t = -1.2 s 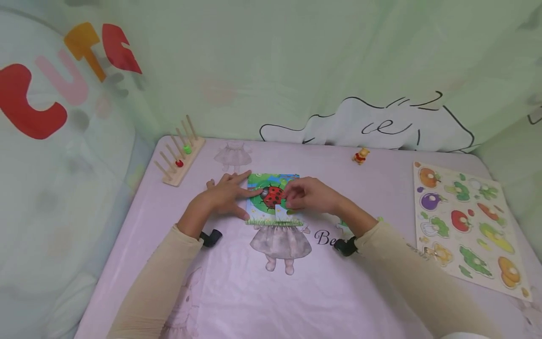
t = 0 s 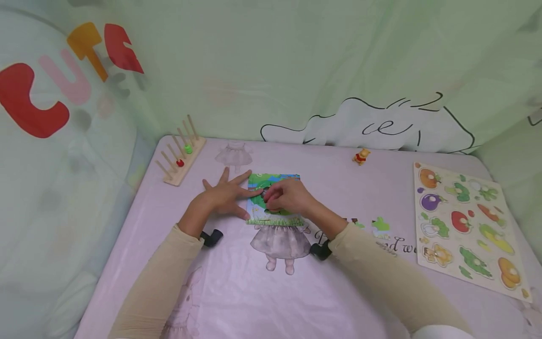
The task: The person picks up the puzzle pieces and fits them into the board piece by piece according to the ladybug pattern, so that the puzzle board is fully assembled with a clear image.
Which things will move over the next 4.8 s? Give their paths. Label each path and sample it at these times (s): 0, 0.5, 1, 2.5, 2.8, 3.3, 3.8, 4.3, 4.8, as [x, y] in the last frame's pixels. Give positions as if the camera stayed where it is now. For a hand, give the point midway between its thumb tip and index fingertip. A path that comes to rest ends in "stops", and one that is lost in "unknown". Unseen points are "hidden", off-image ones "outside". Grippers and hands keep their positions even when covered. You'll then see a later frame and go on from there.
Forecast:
right hand: [278, 203] [276, 205] [278, 203] [277, 199] [275, 193] [275, 193] [275, 193] [282, 188] [314, 190]

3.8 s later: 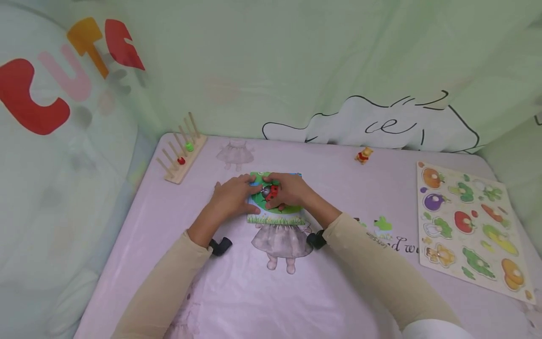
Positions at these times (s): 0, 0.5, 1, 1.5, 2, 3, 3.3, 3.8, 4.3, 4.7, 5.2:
jigsaw piece with black ladybug legs: [360, 222] [360, 222] [360, 222] [360, 222] [360, 222] [353, 224] [352, 221] [342, 213] [320, 208] [299, 204] [287, 208]
right hand: [277, 192] [283, 187] [316, 189] [351, 212] [366, 223] [370, 224] [371, 219] [360, 209] [338, 202] [319, 198] [306, 201]

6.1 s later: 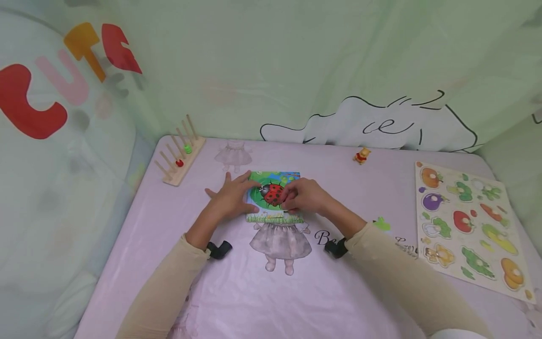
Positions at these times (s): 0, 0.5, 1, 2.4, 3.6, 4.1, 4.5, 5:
left hand: [272, 198] [274, 198] [274, 198] [279, 197] [285, 199] unknown

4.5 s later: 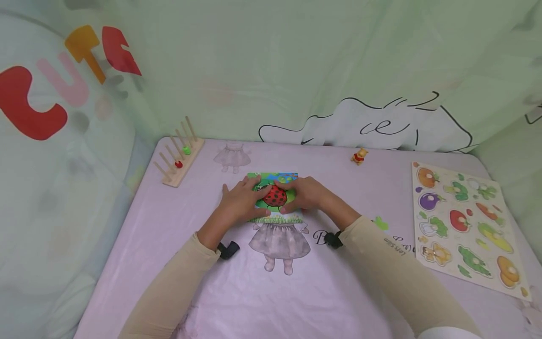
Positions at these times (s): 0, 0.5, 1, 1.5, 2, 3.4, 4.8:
light green jigsaw piece: [379, 224] [379, 224] [379, 224] [379, 224] [379, 224] [379, 226] [337, 217]
right hand: [290, 196] [290, 195] [293, 196] [325, 201] [361, 215] [387, 223] [347, 209]

